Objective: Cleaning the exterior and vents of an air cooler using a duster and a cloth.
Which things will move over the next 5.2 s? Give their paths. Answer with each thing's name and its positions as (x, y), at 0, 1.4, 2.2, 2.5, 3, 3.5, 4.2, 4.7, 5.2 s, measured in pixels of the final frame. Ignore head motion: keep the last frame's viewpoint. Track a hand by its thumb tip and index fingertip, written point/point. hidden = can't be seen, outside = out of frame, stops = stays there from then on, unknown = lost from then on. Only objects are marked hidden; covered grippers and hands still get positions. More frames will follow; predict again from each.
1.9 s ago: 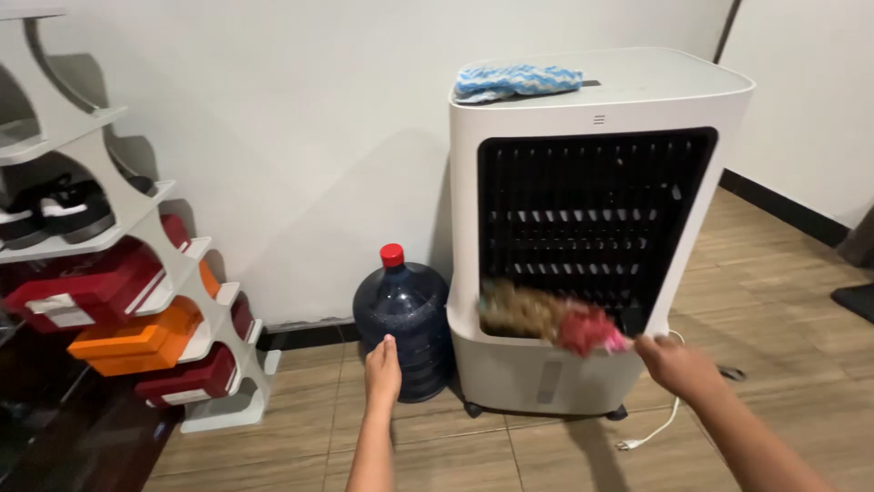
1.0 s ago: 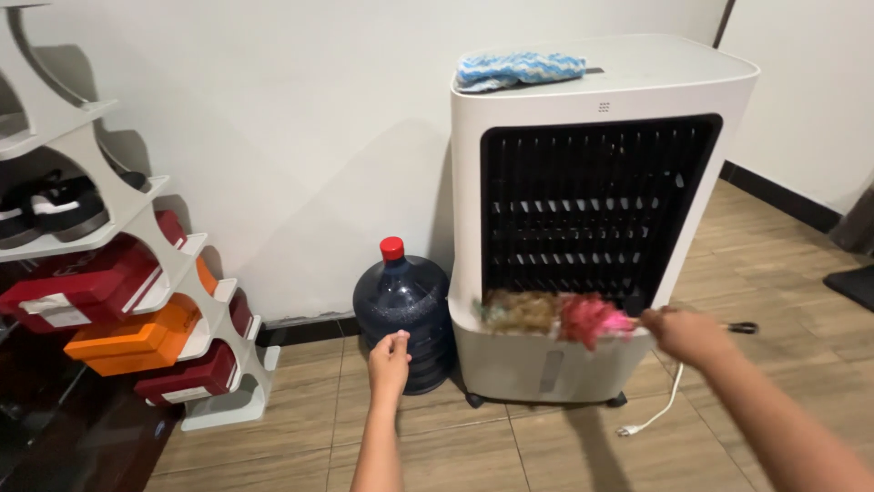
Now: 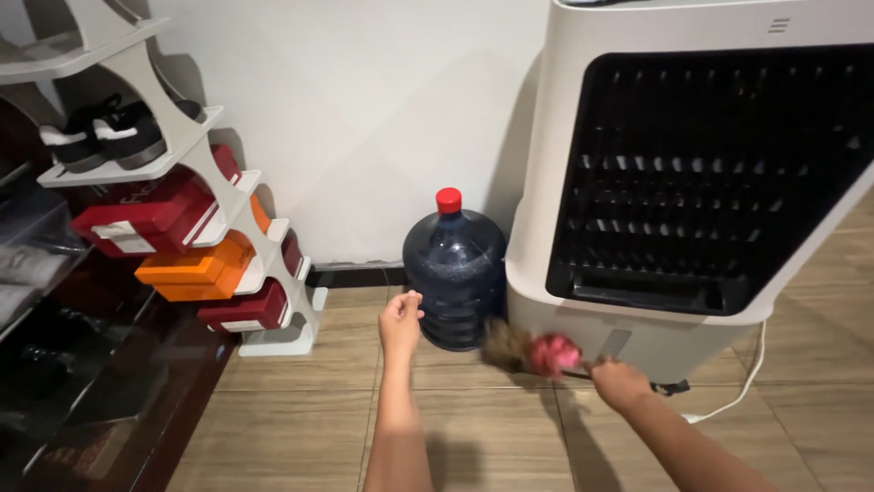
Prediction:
feather duster: (539, 353) (472, 176) (469, 183) (466, 182) (470, 188) (482, 188) (462, 211) (502, 184) (465, 244)
blue water jug with red cap: (455, 273) (451, 267) (367, 280) (340, 275) (326, 277) (331, 277) (316, 297) stops
left hand: (413, 293)/(419, 295) (452, 204)/(447, 194) (352, 240)/(335, 249) (335, 241)/(321, 233) (313, 231)/(297, 231) (314, 217)/(292, 208) (449, 291)/(427, 271) (473, 298)/(453, 265) (445, 312)/(430, 298)
right hand: (608, 372)/(576, 348) (514, 271)/(503, 251) (504, 275)/(495, 258) (505, 276)/(494, 259) (510, 278)/(500, 257) (528, 273)/(517, 254) (536, 290)/(517, 270) (529, 311)/(517, 280) (467, 291)/(474, 283)

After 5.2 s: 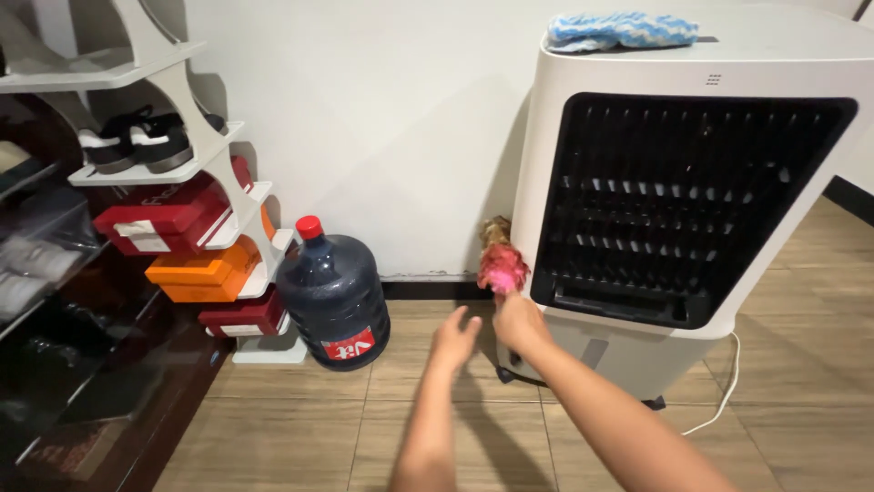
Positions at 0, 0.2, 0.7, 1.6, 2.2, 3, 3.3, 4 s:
feather duster: (501, 257) (540, 185) (561, 150) outside outside (762, 246) (741, 253) (508, 276)
white air cooler: (669, 212) (669, 212) (669, 212) (714, 227) (689, 231) (613, 242) (605, 252) (627, 281)
left hand: (478, 318)/(463, 306) (444, 326)/(431, 317) (461, 332)/(451, 320) (537, 217)/(546, 218) (512, 211)/(515, 216) (444, 237)/(449, 243) (446, 283)/(435, 288) (422, 329)/(433, 326)
right hand: (501, 298)/(507, 293) (518, 254)/(525, 234) (581, 283)/(582, 241) (839, 251)/(822, 245) (856, 274)/(822, 264) (696, 339)/(672, 336) (665, 352)/(643, 340) (591, 347)/(573, 313)

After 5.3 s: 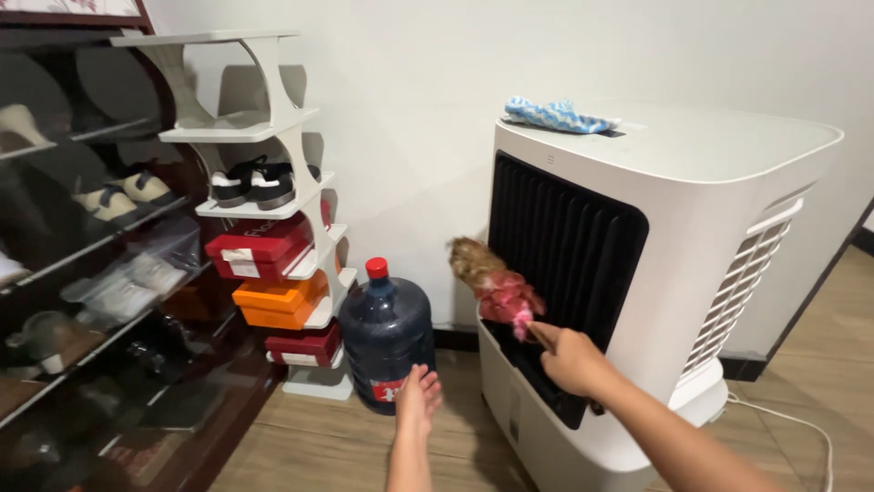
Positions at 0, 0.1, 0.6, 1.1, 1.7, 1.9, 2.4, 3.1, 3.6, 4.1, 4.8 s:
feather duster: (498, 287) (484, 278) (491, 301) (504, 246) (510, 324) (510, 258) (506, 306) (538, 238) (548, 325) (510, 220) (509, 175)
left hand: (415, 367)/(426, 367) (426, 375)/(438, 376) (447, 404)/(456, 407) (445, 384)/(458, 386) (448, 376)/(462, 377) (450, 375)/(464, 376) (446, 376)/(459, 377) (481, 384)/(492, 387) (484, 389)/(495, 392) (487, 388)/(499, 393) (462, 392)/(476, 396)
right hand: (548, 350)/(532, 319) (536, 352)/(521, 318) (547, 361)/(535, 344) (550, 330)/(543, 297) (568, 381)/(554, 350) (571, 322)/(552, 289) (557, 352)/(549, 344) (630, 343)/(608, 299) (670, 402)/(630, 363) (635, 271)/(586, 238) (619, 245)/(576, 221)

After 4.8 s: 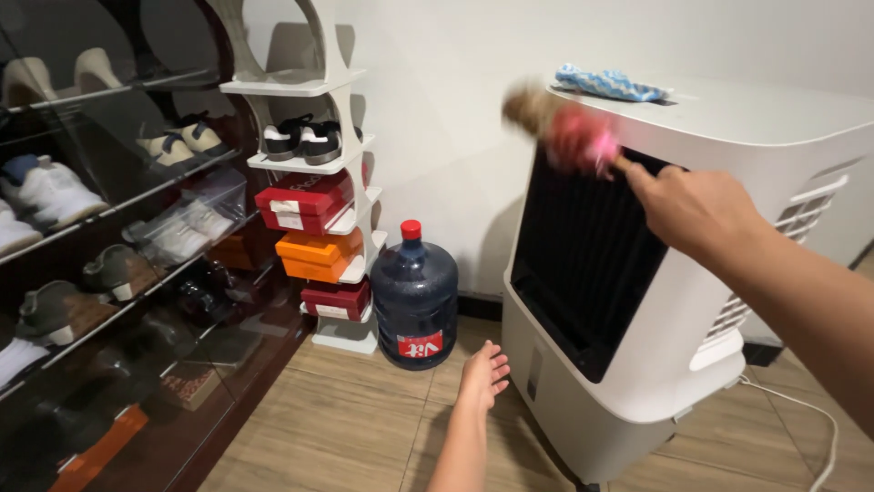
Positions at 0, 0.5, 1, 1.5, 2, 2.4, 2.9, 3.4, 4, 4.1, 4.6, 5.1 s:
feather duster: (565, 130) (615, 138) (622, 206) (561, 333) (543, 304) (523, 309) (525, 331) (540, 348) (556, 329) (553, 323) stops
left hand: (488, 341)/(499, 347) (504, 342)/(515, 347) (496, 340)/(513, 348) (512, 344)/(544, 348) (519, 349)/(557, 355) (501, 353)/(551, 344) (447, 359)/(478, 347) (453, 356)/(485, 345) (472, 355)/(499, 350) (481, 351)/(508, 349) (485, 351)/(515, 351) (488, 348)/(513, 352)
right hand: (664, 198)/(624, 176) (750, 247)/(688, 198) (753, 354)/(714, 299) (646, 409)/(620, 369) (603, 382)/(592, 362) (591, 391)/(581, 368) (572, 409)/(560, 374) (611, 437)/(595, 398) (621, 400)/(603, 372) (609, 394)/(583, 360) (611, 390)/(594, 364) (608, 383)/(596, 365)

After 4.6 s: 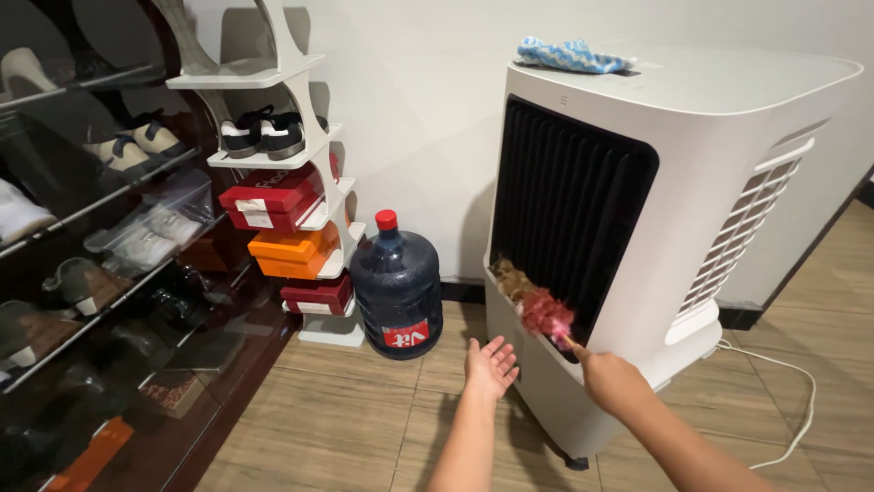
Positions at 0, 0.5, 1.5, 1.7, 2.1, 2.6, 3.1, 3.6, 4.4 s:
feather duster: (535, 303) (533, 302) (536, 277) (549, 176) (518, 240) (529, 96) (523, 225) (538, 282) (543, 267)
left hand: (474, 339)/(504, 336) (476, 336)/(502, 338) (477, 338)/(507, 337) (473, 338)/(504, 336) (466, 338)/(496, 334) (464, 337)/(492, 332) (465, 339)/(494, 336) (478, 332)/(506, 336) (499, 329)/(531, 332)
right hand: (599, 369)/(582, 344) (595, 363)/(583, 345) (600, 314)/(589, 311) (622, 242)/(614, 236) (569, 306)/(570, 289) (596, 216)/(588, 185) (585, 265)/(562, 252) (626, 341)/(611, 316) (638, 366)/(623, 329)

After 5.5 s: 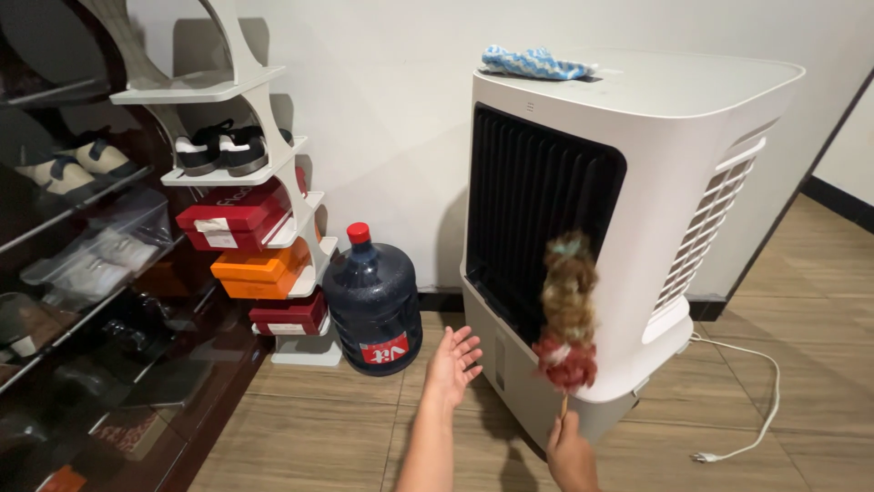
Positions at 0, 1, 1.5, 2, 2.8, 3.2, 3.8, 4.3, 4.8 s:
feather duster: (567, 321) (596, 261) (563, 368) (514, 262) (557, 244) (531, 236) (567, 224) (536, 319) (513, 285)
white air cooler: (609, 250) (609, 250) (609, 250) (609, 250) (628, 249) stops
left hand: (448, 329)/(469, 328) (446, 327)/(467, 327) (538, 398)/(537, 374) (508, 327)/(514, 321) (552, 300)/(560, 301) (537, 290)/(544, 288) (559, 286)/(564, 291) (511, 352)/(516, 339) (470, 294)/(464, 292)
right hand: (556, 419)/(562, 415) (555, 357)/(556, 360) (545, 458)/(546, 438) (675, 198)/(697, 179) (681, 110)/(683, 113) (679, 112)/(685, 115) (678, 112)/(684, 117) (674, 114)/(680, 119) (678, 114)/(689, 125)

